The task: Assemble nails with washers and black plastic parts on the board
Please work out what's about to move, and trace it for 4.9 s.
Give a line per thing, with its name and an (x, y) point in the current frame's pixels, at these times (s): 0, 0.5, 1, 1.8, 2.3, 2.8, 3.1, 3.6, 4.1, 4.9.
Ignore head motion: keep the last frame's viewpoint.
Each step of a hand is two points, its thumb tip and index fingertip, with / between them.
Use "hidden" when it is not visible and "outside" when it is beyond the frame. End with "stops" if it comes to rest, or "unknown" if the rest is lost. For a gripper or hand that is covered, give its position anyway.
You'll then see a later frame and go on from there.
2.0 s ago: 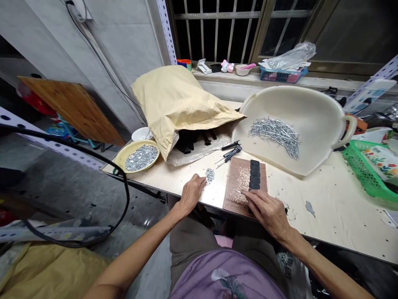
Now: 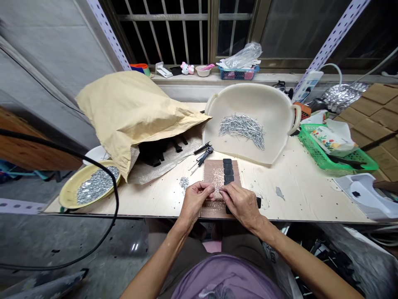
black plastic part with metal nail: (219, 190) (221, 192) (222, 192) (225, 190) (226, 190) (228, 185) stops
left hand: (214, 188)/(212, 189) (218, 188)/(216, 190) (218, 188)/(216, 193) (223, 186)/(220, 191) (226, 185)/(222, 189) (227, 181)/(221, 187) (228, 181)/(222, 186) (228, 181)/(224, 188) (230, 180)/(222, 187) (231, 179)/(225, 186)
right hand: (224, 194)/(222, 192) (226, 194)/(224, 194) (226, 195)/(224, 194) (228, 192)/(229, 194) (229, 191)/(229, 192) (232, 185)/(233, 189) stops

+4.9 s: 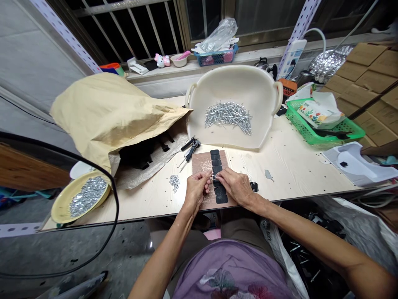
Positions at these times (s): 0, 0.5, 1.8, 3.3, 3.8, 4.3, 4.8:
left hand: (214, 171)/(210, 178) (210, 170)/(209, 175) (208, 167)/(209, 170) (216, 169)/(215, 172) (215, 171)/(214, 174) (217, 170)/(214, 174) (213, 168)/(211, 173)
right hand: (219, 178)/(219, 178) (219, 176)/(220, 177) (215, 174)/(213, 172) (222, 174)/(221, 175) (222, 176)/(220, 176) (221, 176)/(221, 175) (223, 177)/(221, 172)

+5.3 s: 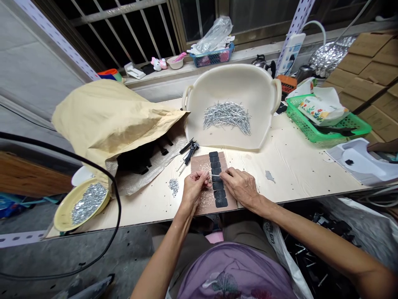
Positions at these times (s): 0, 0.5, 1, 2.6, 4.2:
black plastic part with metal nail: (218, 176) (219, 172) (222, 166) hidden hidden
black plastic part with metal nail: hidden hidden hidden (184, 157) (192, 177)
left hand: (209, 172)/(208, 176) (198, 168)/(205, 167) (207, 180)/(206, 168) (179, 173)/(182, 169) (170, 201)/(174, 197)
right hand: (224, 178)/(223, 177) (226, 172)/(225, 172) (230, 162)/(228, 164) (232, 171)/(227, 170) (196, 184)/(189, 178)

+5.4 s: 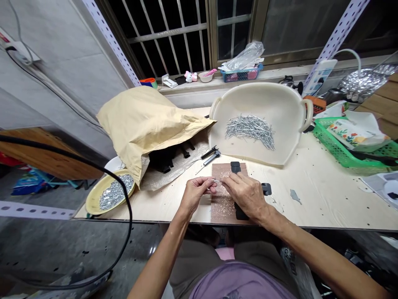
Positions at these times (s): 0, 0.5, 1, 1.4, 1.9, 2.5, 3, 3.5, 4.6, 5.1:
black plastic part with metal nail: (220, 181) (222, 181) (222, 180) (246, 164) (245, 196) (243, 162) (246, 173) hidden hidden hidden
black plastic part with metal nail: hidden hidden hidden hidden hidden hidden hidden (211, 159) (225, 191) (210, 185)
left hand: (213, 180)/(216, 179) (215, 179)/(217, 179) (216, 179)/(218, 182) (225, 182)/(223, 173) (229, 185)/(227, 174) (224, 183)/(222, 173) (224, 183)/(223, 173) (202, 166)/(200, 167) (189, 187)/(192, 185) (197, 181)/(198, 183)
right hand: (227, 184)/(225, 185) (225, 182)/(228, 183) (226, 184)/(224, 185) (249, 166)/(248, 166) (250, 185)/(250, 191) (246, 164)/(246, 169) (252, 171)/(250, 173) (313, 209)/(303, 203) (232, 194)/(227, 191) (217, 187)/(214, 186)

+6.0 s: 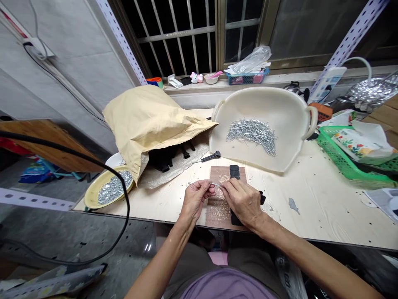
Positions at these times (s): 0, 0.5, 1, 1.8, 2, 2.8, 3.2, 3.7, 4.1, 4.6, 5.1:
black plastic part with metal nail: (218, 185) (221, 186) (224, 186) (227, 187) (227, 188) (230, 189) (241, 172) (238, 190) (239, 168) (250, 192) hidden
left hand: (211, 181)/(212, 182) (216, 182)/(217, 186) (220, 182)/(218, 189) (223, 183)/(222, 191) (225, 185)/(222, 192) (226, 184)/(224, 193) (223, 182)/(225, 180) (222, 184)/(222, 175) (221, 185)/(219, 175) (215, 179)/(215, 171) (198, 159)/(198, 162)
right hand: (224, 188)/(224, 189) (226, 188)/(226, 188) (230, 188)/(229, 189) (231, 189)/(231, 190) (231, 190)/(231, 190) (234, 191)/(233, 191) (245, 172)/(246, 173) (243, 183)/(243, 188) (242, 172)/(243, 175) (256, 193)/(255, 195) (315, 232)/(303, 225)

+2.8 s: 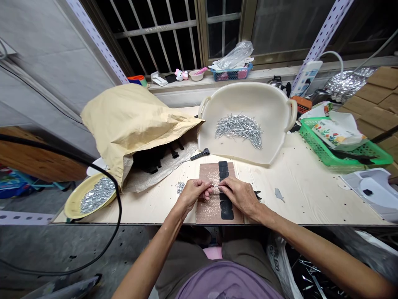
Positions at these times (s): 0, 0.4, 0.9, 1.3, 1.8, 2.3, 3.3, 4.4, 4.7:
black plastic part with metal nail: (217, 186) (229, 168) (226, 186) (227, 164) (237, 187) hidden hidden hidden hidden
black plastic part with metal nail: (199, 155) (199, 155) (199, 155) (199, 155) (199, 155) (199, 155) (220, 202) (210, 184) (212, 185)
left hand: (212, 181)/(212, 190) (210, 179)/(213, 178) (210, 182)/(210, 173) (209, 182)/(208, 173) (203, 177)/(203, 169) (186, 159)/(186, 161) (175, 189)/(178, 186) (198, 184)/(201, 184) (200, 184)/(203, 185)
right hand: (221, 188)/(221, 187) (232, 167)/(233, 169) (231, 178)/(231, 183) (229, 168)/(230, 171) (242, 187)/(242, 190) (295, 218)/(285, 213) (215, 210)/(209, 208) (212, 188)/(210, 187) (213, 187)/(214, 188)

